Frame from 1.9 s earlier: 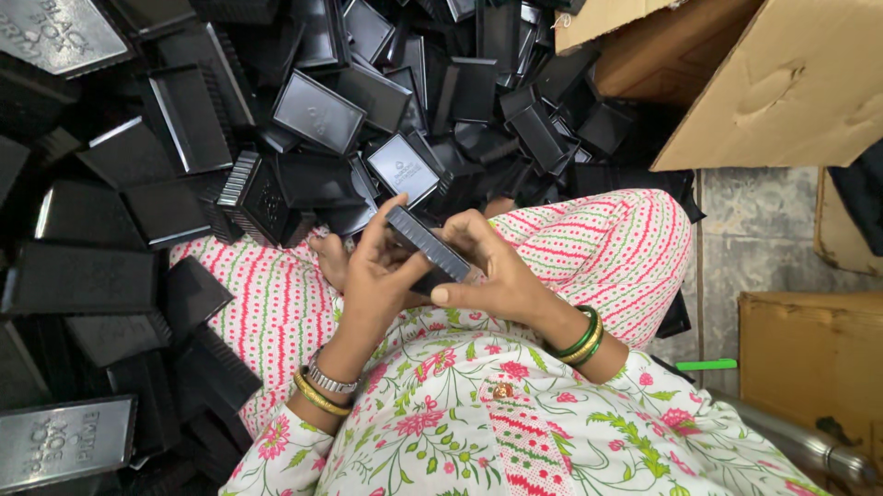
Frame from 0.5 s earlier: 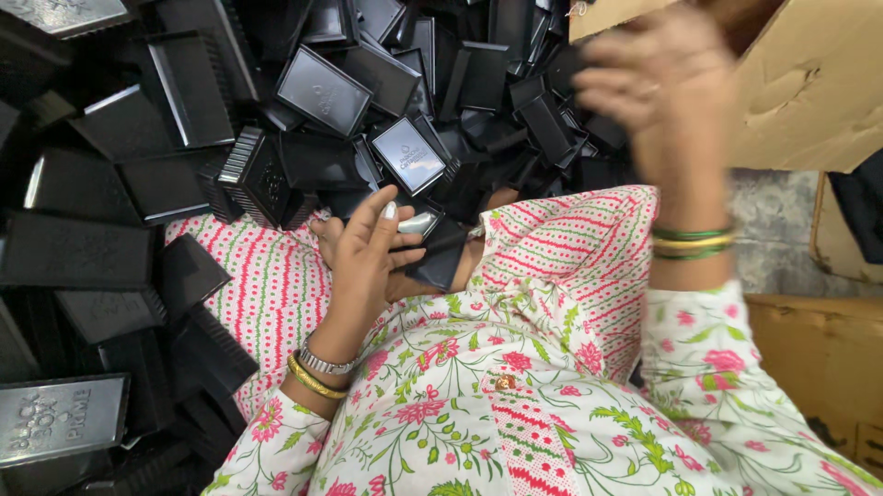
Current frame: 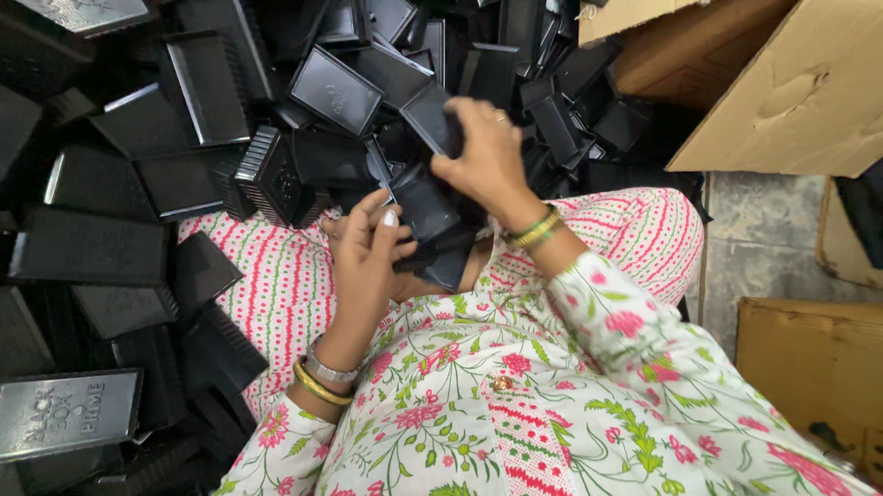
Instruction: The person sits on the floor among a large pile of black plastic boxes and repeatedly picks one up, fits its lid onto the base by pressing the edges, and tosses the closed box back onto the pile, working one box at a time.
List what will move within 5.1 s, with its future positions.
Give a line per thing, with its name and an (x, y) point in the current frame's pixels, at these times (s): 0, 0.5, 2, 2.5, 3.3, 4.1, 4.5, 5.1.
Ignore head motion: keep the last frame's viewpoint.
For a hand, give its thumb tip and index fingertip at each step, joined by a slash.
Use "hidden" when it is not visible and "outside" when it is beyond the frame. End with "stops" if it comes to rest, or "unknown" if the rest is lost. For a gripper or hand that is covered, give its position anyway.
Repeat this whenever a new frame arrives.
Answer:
black plastic box base: (433, 121) (394, 224) (441, 242) hidden hidden hidden hidden hidden
black ribbed plastic lid: hidden (471, 184) (452, 237) hidden hidden hidden hidden hidden
black plastic box base: hidden hidden hidden hidden (394, 226) (418, 230) (423, 224) (430, 225)
black ribbed plastic lid: hidden hidden hidden hidden (488, 164) (430, 205) (441, 217) (448, 219)
left hand: (393, 216)/(382, 184) (375, 210)/(379, 180) (420, 214)/(429, 202) (406, 216)/(405, 195) (361, 206)/(377, 179) (418, 222)/(395, 171) (431, 228)/(404, 172) (434, 235)/(407, 174)
right hand: (437, 159)/(445, 106) (472, 187)/(475, 145) (472, 254)/(456, 234) (494, 111)/(498, 99) (496, 163)/(499, 138) (461, 237)/(445, 197) (443, 273)/(447, 203) (451, 263)/(451, 205)

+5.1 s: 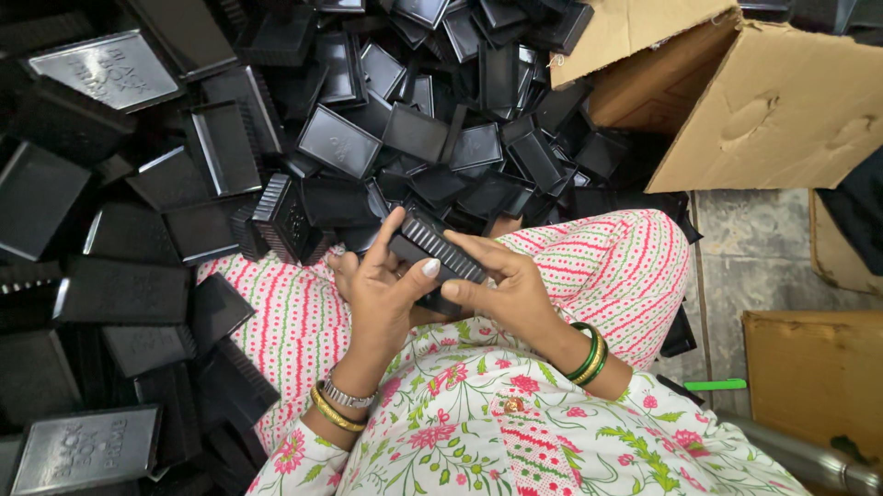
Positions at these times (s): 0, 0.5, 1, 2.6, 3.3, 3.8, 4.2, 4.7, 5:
black plastic box base: (428, 258) (453, 271) (447, 263) hidden hidden hidden hidden hidden hidden
black ribbed plastic lid: (444, 251) (465, 260) (459, 253) hidden hidden hidden hidden hidden hidden
black plastic box base: hidden hidden hidden hidden hidden hidden (350, 9) (374, 96) (455, 120)
left hand: (431, 266)/(404, 213) (459, 279)/(428, 215) (458, 273)/(426, 208) (419, 270)/(415, 251) (423, 268)/(419, 250) (428, 275)/(416, 257) (424, 265)/(409, 244) (409, 263)/(403, 247) (367, 251)/(376, 237)
right hand: (449, 291)/(446, 238) (470, 303)/(472, 253) (466, 293)/(468, 246) unknown

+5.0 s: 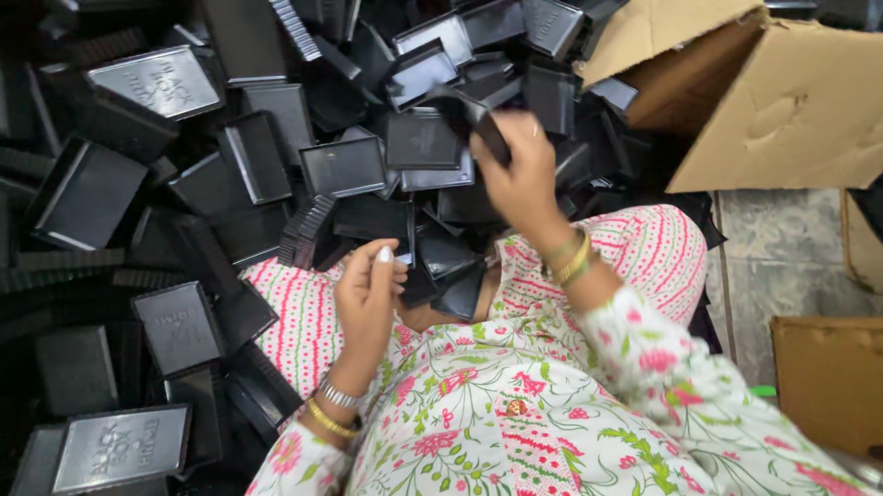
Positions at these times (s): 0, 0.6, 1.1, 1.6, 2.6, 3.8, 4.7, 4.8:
black plastic box base: (476, 127) (379, 265) (434, 262) (446, 271) (474, 269) hidden hidden hidden
black ribbed plastic lid: hidden (563, 162) (534, 181) (464, 252) (489, 254) hidden hidden hidden
black ribbed plastic lid: hidden hidden hidden hidden hidden (523, 118) (452, 236) (450, 236)
left hand: (390, 256)/(398, 242) (324, 248)/(373, 215) (419, 255)/(417, 222) (453, 272)/(436, 218) (437, 249)/(448, 231) (408, 245)/(451, 224) (447, 255)/(414, 202) (449, 256)/(415, 202)
right hand: (467, 147)/(473, 137) (497, 175)/(516, 178) (518, 177)/(535, 174) (486, 264)/(475, 235) (497, 264)/(490, 256) (509, 113)/(531, 104) (476, 262)/(465, 224) (471, 269)/(462, 224)

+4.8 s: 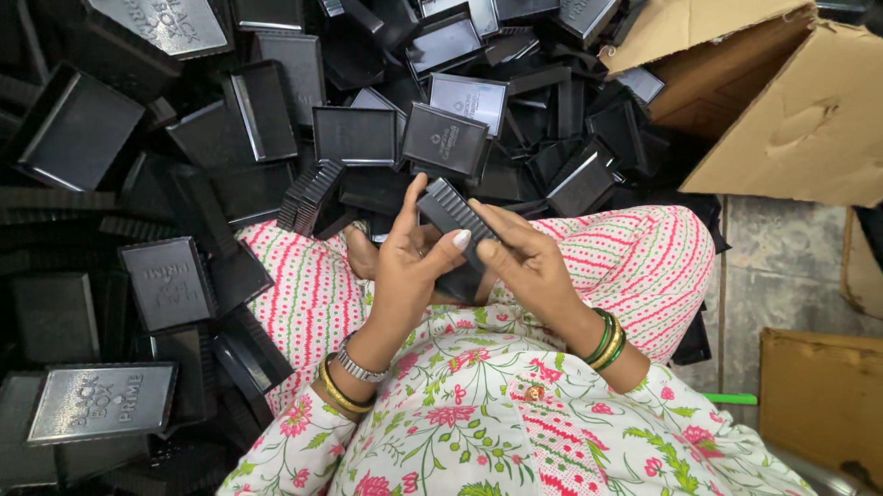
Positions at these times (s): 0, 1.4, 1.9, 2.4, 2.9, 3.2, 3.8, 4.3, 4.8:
black plastic box base: (444, 139) (444, 139) (444, 139) (413, 158) (352, 246) (371, 233) (427, 251) (450, 262) (639, 90)
black ribbed plastic lid: hidden hidden hidden hidden (367, 146) (414, 113) (480, 228) (462, 254) (639, 84)
left hand: (458, 237)/(427, 178) (421, 231)/(426, 205) (433, 229)/(434, 205) (395, 234)/(397, 206) (310, 237)/(342, 202) (352, 232)/(337, 190) (417, 237)/(400, 195) (453, 260)/(423, 202) (439, 245)/(436, 217)
right hand: (481, 252)/(475, 206) (480, 262)/(467, 221) (753, 65)/(771, 38) (428, 189)/(429, 161) (377, 159)/(381, 110) (436, 134)/(448, 116) (473, 267)/(471, 208) (461, 294)/(457, 225) (673, 127)/(653, 136)

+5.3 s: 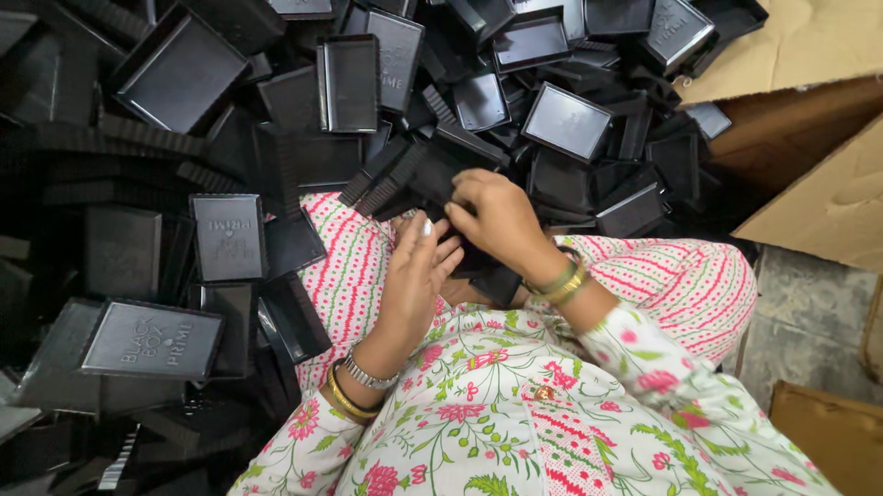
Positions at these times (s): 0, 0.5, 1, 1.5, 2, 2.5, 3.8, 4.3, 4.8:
black plastic box base: (439, 176) (425, 268) (467, 257) (488, 267) (506, 259) (554, 237) hidden hidden hidden
black ribbed plastic lid: hidden (401, 186) (497, 235) (511, 232) (516, 254) (560, 233) hidden hidden hidden
black plastic box base: hidden hidden hidden hidden hidden hidden (548, 249) (525, 253) (484, 264)
left hand: (425, 231)/(429, 209) (386, 233)/(421, 213) (450, 238)/(445, 199) (484, 257)/(466, 204) (495, 252)/(483, 204) (483, 238)/(490, 221) (496, 253)/(518, 239) (480, 255)/(485, 236) (454, 233)/(496, 220)
right hand: (445, 210)/(454, 205) (425, 204)/(415, 183) (515, 268)/(504, 217) (535, 263)/(520, 225) (517, 298)/(534, 235) (602, 231)/(587, 238) (509, 258)/(513, 221) (510, 268)/(521, 254) (615, 232)/(607, 184)

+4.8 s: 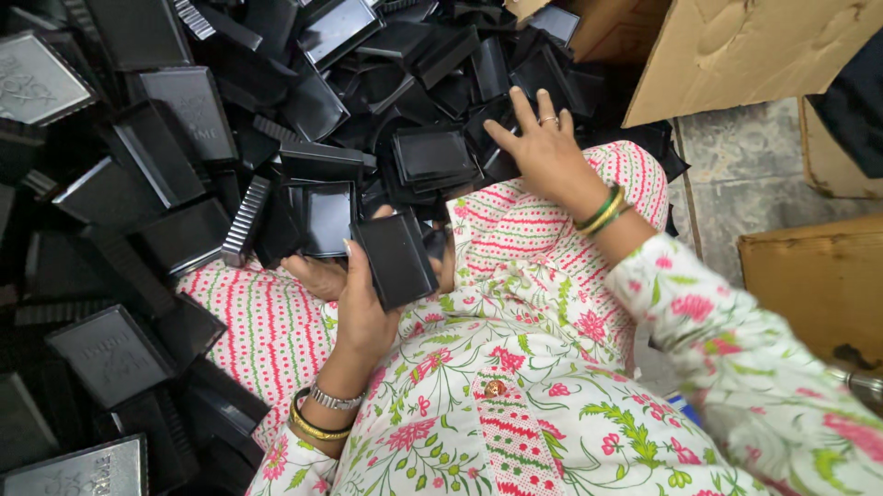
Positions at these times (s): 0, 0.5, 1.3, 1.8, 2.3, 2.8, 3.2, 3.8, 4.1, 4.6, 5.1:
black plastic box base: (395, 259) (397, 241) (409, 246) (421, 246) hidden hidden hidden hidden hidden hidden hidden
black ribbed plastic lid: (505, 145) (497, 143) (426, 218) (430, 234) hidden hidden hidden hidden hidden hidden hidden
black ribbed plastic lid: hidden hidden (515, 140) (515, 140) (515, 140) (509, 140) (382, 248) (451, 174) (458, 163) (417, 167) (398, 208)
black plastic box base: hidden hidden hidden hidden hidden hidden hidden (301, 154) (261, 153) (395, 211) (388, 220)
left hand: (349, 243)/(390, 211) (382, 240)/(368, 195) (419, 251)/(378, 194) (391, 241)/(381, 206) (389, 238)/(399, 215) (395, 239)/(406, 220) (335, 219)/(373, 193) (341, 173)/(328, 137) (282, 163)/(263, 149) (391, 218)/(388, 181) (393, 221)/(368, 173)
right hand: (520, 169)/(489, 127) (508, 166)/(508, 130) (453, 230)/(433, 203) (438, 269)/(422, 230) outside (523, 130)/(526, 99) (404, 308)/(393, 241) (455, 216)/(465, 159) (455, 207)/(464, 142) (437, 206)/(424, 149) (421, 239)/(400, 189)

